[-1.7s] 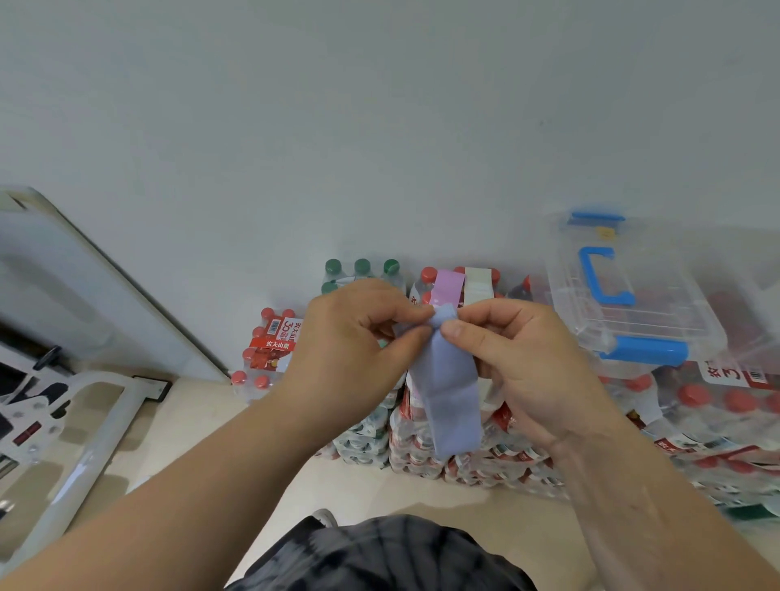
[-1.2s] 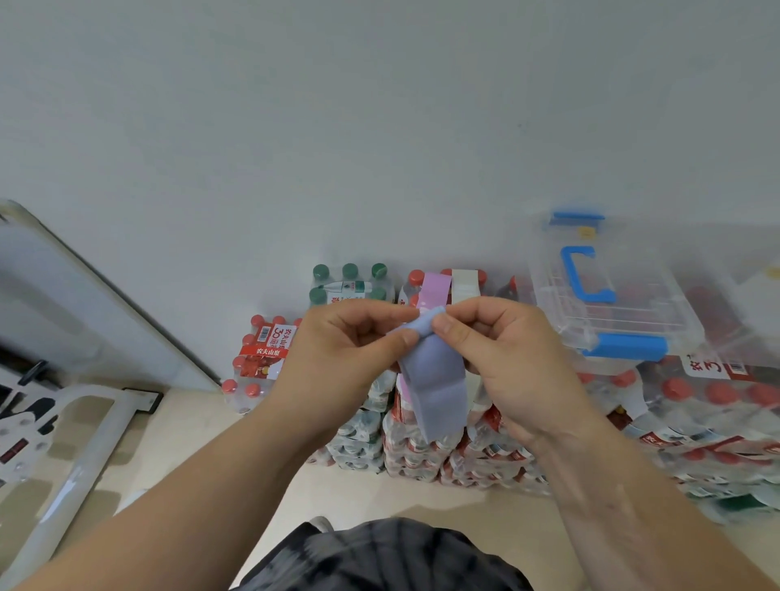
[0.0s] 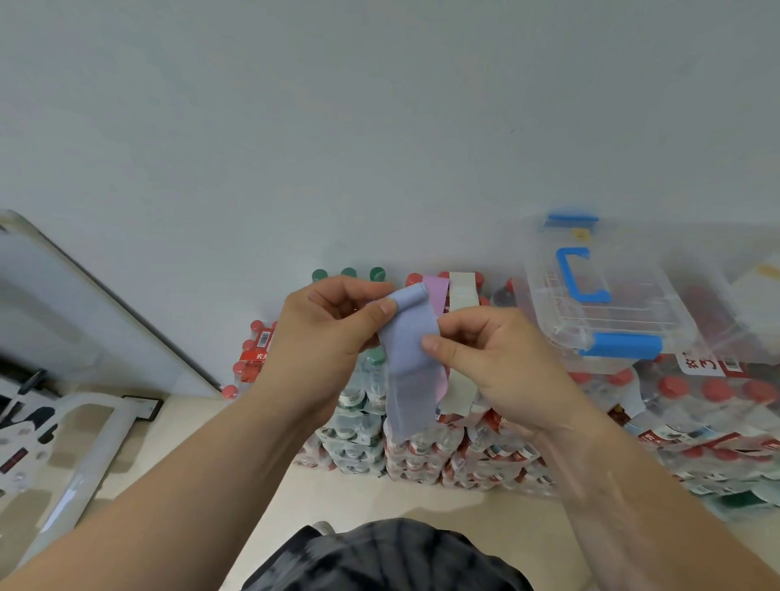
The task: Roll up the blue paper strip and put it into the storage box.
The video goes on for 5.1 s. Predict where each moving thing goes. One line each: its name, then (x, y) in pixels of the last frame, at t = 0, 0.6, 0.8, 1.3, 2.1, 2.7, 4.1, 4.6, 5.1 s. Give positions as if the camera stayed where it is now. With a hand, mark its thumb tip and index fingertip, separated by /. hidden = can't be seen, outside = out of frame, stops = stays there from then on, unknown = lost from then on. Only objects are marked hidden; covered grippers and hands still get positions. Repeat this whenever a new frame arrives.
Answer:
blue paper strip: (412, 359) (409, 369) (413, 381) (414, 369) (417, 367) (411, 363) (412, 359) (439, 348) (440, 354)
left hand: (398, 301)/(398, 293) (393, 329)/(395, 320) (395, 333)/(395, 327) (402, 328)/(407, 309) (405, 319)/(400, 307) (394, 319)/(399, 297) (407, 318)/(411, 298) (419, 311)/(429, 289) (421, 321)/(428, 295)
right hand: (420, 337)/(423, 347) (406, 312)/(413, 336) (400, 325)/(420, 306) (407, 317)/(409, 300) (418, 309)/(423, 308) (420, 315)/(427, 305) (437, 312)/(439, 314) (455, 305)/(456, 312) (452, 307)/(460, 317)

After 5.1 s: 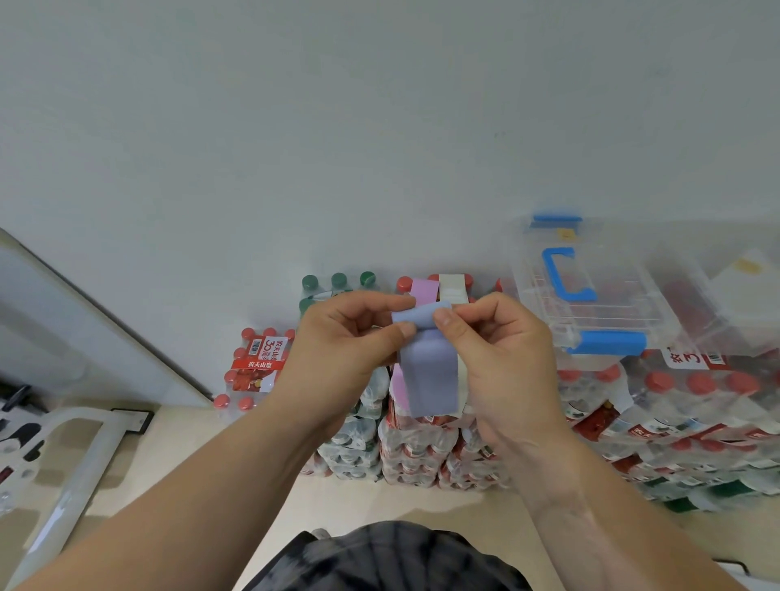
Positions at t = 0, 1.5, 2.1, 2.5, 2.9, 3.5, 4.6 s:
blue paper strip: (429, 357) (436, 352) (433, 363) (429, 351) (436, 359) (431, 357) (453, 347)
left hand: (410, 325)/(416, 299) (421, 321)/(426, 296) (418, 334)/(419, 302) (417, 321)/(418, 295) (419, 336)/(418, 307) (417, 331)/(418, 303) (436, 333)/(432, 321)
right hand: (440, 310)/(448, 320) (458, 305)/(458, 309) (441, 316)/(452, 315) (439, 317)/(455, 317) (438, 313)/(453, 326) (438, 316)/(444, 302) (456, 312)/(461, 301)

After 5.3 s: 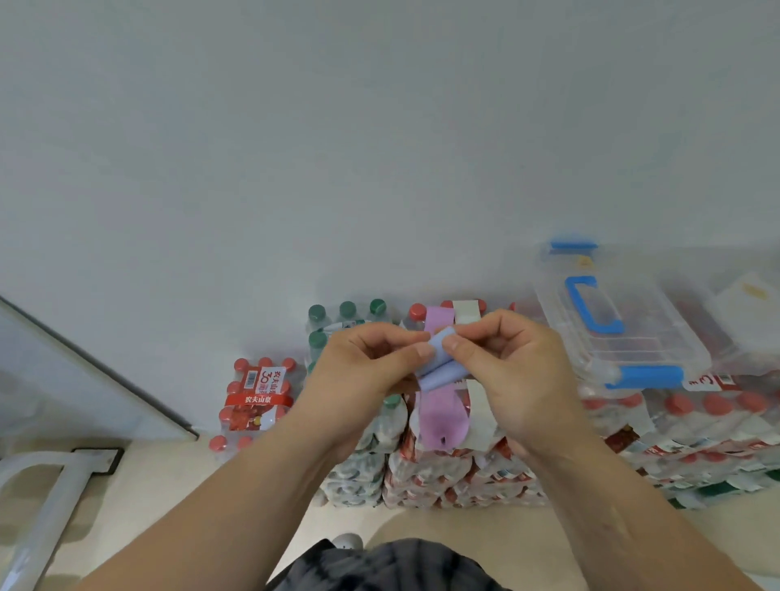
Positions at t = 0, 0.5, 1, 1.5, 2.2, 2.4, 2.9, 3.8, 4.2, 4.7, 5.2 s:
blue paper strip: (439, 358) (345, 290) (415, 299) (690, 344) outside outside outside outside outside outside outside
left hand: (428, 354)/(431, 346) (349, 301)/(350, 285) (412, 303)/(424, 295) (686, 362)/(694, 342) outside outside outside outside outside outside outside
right hand: (448, 342)/(454, 341) (355, 282)/(370, 278) (429, 300)/(428, 271) (709, 340)/(715, 332) outside outside outside outside outside outside outside

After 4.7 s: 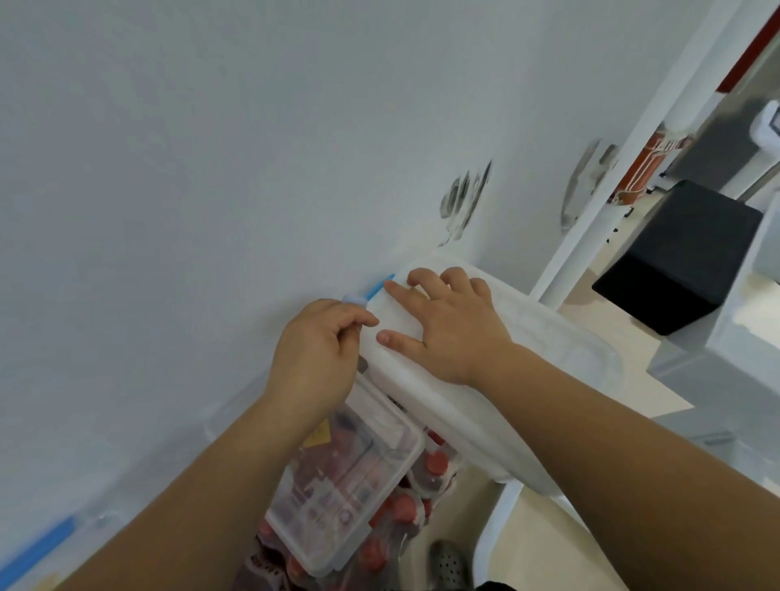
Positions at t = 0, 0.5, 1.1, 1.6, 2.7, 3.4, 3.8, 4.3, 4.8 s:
blue paper strip: (355, 302) (367, 309) (406, 347) (418, 361) (455, 397) (339, 363) (178, 400) (147, 485) (326, 391)
white box lid with blue handle: (481, 359) (486, 352) (473, 346) (473, 339) (480, 313) (466, 309) (433, 368) (295, 460) (269, 495)
left hand: (347, 323)/(372, 322) (364, 332)/(385, 331) (399, 370)/(423, 371) (410, 385)/(435, 387) (445, 414)/(468, 420) (342, 382)/(376, 391) (185, 408)/(214, 424) (153, 460)/(179, 442) (335, 378)/(324, 321)
right hand: (382, 327)/(392, 283) (460, 359)/(477, 325) (462, 385)/(471, 363) (458, 385)/(499, 341) (493, 305)/(523, 323) (467, 382)/(507, 317) (429, 505)/(417, 391) (301, 582)/(242, 473) (359, 406)/(353, 375)

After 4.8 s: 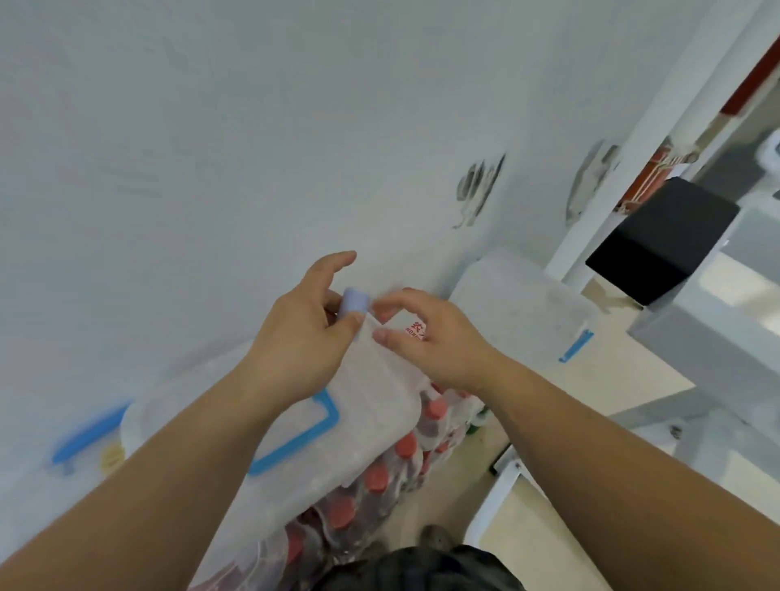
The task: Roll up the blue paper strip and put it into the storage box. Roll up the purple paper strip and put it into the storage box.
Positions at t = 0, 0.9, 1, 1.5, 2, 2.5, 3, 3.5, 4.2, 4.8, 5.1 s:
blue paper strip: (353, 306) (560, 321) (562, 319) (561, 312) (528, 314) (480, 349) (454, 291) (394, 294) (374, 298) (377, 307) hidden
translucent storage box with blue latches: (518, 311) (531, 317) (528, 322) (530, 304) (531, 261) (468, 317) (461, 315) (459, 307) stops
left hand: (362, 296)/(357, 250) (508, 318)/(518, 273) (507, 317)/(524, 271) (520, 283)/(510, 282) (468, 271)/(463, 269) (395, 319)/(389, 314) (390, 295)/(377, 277) (388, 316)/(365, 270) (385, 316)/(367, 275) (385, 314)/(368, 278) (379, 306)/(368, 277)
right hand: (378, 329)/(373, 308) (544, 319)/(548, 327) (549, 318)/(552, 326) (539, 315)/(547, 323) (501, 313)/(514, 315) (460, 338)/(477, 344) (434, 290)/(448, 291) (388, 313)/(388, 304) (371, 319)/(374, 312) (393, 313)/(383, 310) (401, 286)/(391, 289)

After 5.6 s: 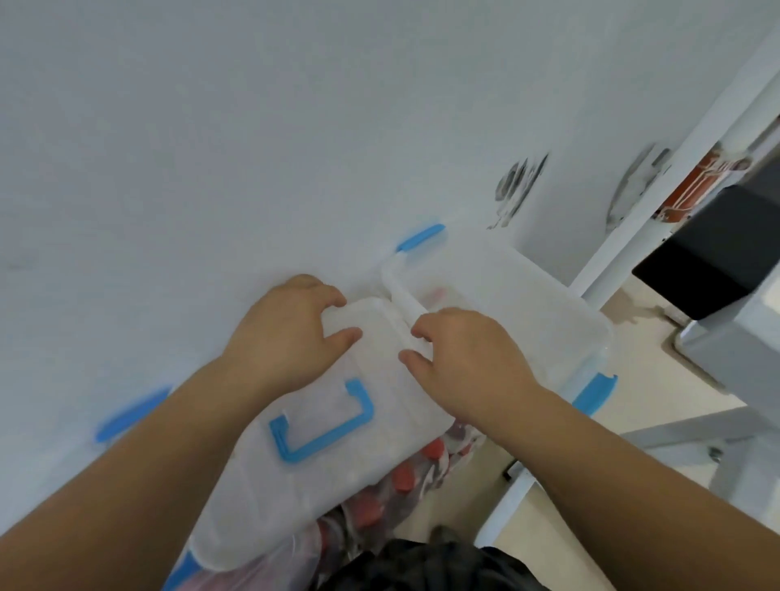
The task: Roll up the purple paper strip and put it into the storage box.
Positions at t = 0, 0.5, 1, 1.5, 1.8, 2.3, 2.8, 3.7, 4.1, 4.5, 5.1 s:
white box lid with blue handle: (319, 420) (305, 424) (333, 437) (503, 301) (525, 306) (516, 311) (505, 322) (521, 323) (537, 327) stops
left hand: (360, 328)/(344, 301) (331, 473)/(304, 355) (328, 441)/(292, 345) (444, 331)/(402, 263) (500, 358)/(445, 264) (469, 334)/(447, 259) (463, 313)/(438, 257) (572, 443)/(566, 354) (573, 443)/(567, 354) (588, 415)/(585, 338) (497, 345)/(449, 271)
right hand: (398, 342)/(413, 330) (373, 396)/(393, 353) (439, 357)/(428, 357) (640, 307)/(633, 298) (646, 337)/(649, 326) (594, 361)/(617, 359) (603, 365)/(623, 362) (606, 376)/(597, 380) (608, 386)/(596, 386) (625, 383)/(623, 393) (458, 301)/(462, 265)

